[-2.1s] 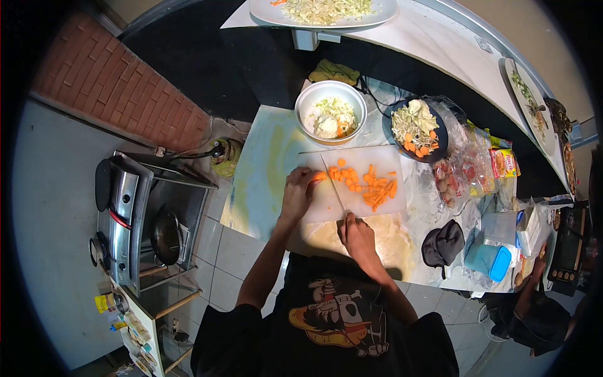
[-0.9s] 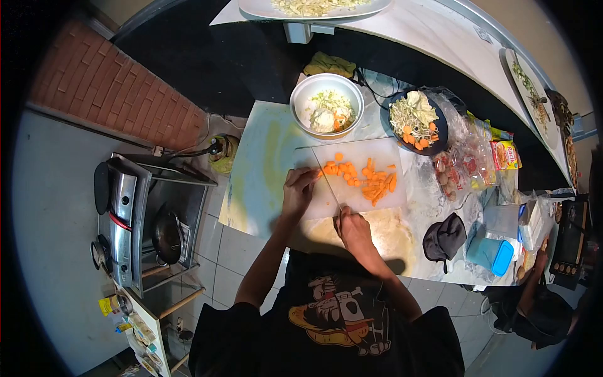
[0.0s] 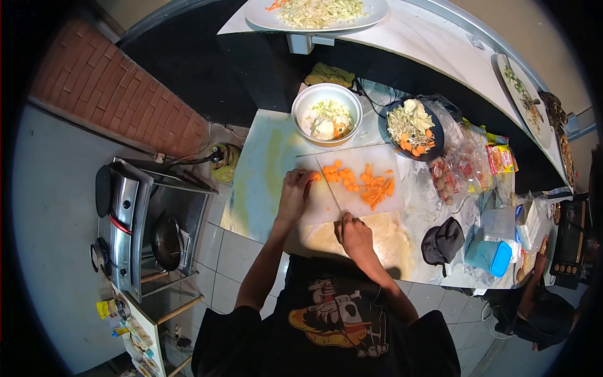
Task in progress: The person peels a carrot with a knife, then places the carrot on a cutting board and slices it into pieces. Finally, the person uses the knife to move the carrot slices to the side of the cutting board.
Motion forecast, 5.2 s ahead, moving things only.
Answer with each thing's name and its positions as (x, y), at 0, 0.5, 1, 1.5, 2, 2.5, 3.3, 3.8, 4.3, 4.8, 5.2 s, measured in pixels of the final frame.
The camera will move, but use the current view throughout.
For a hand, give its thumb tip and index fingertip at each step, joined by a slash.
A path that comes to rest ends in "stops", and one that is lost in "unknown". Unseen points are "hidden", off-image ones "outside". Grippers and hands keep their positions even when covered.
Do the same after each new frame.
right hand: (339, 223)/(347, 218) (336, 224)/(343, 220) (334, 225)/(342, 217) (334, 224)/(341, 218) (335, 220)/(340, 220) (336, 212)/(339, 210) (333, 219)/(342, 214) (337, 216)/(344, 202) (334, 215)/(341, 203) (335, 222)/(341, 211) (329, 218)/(339, 209)

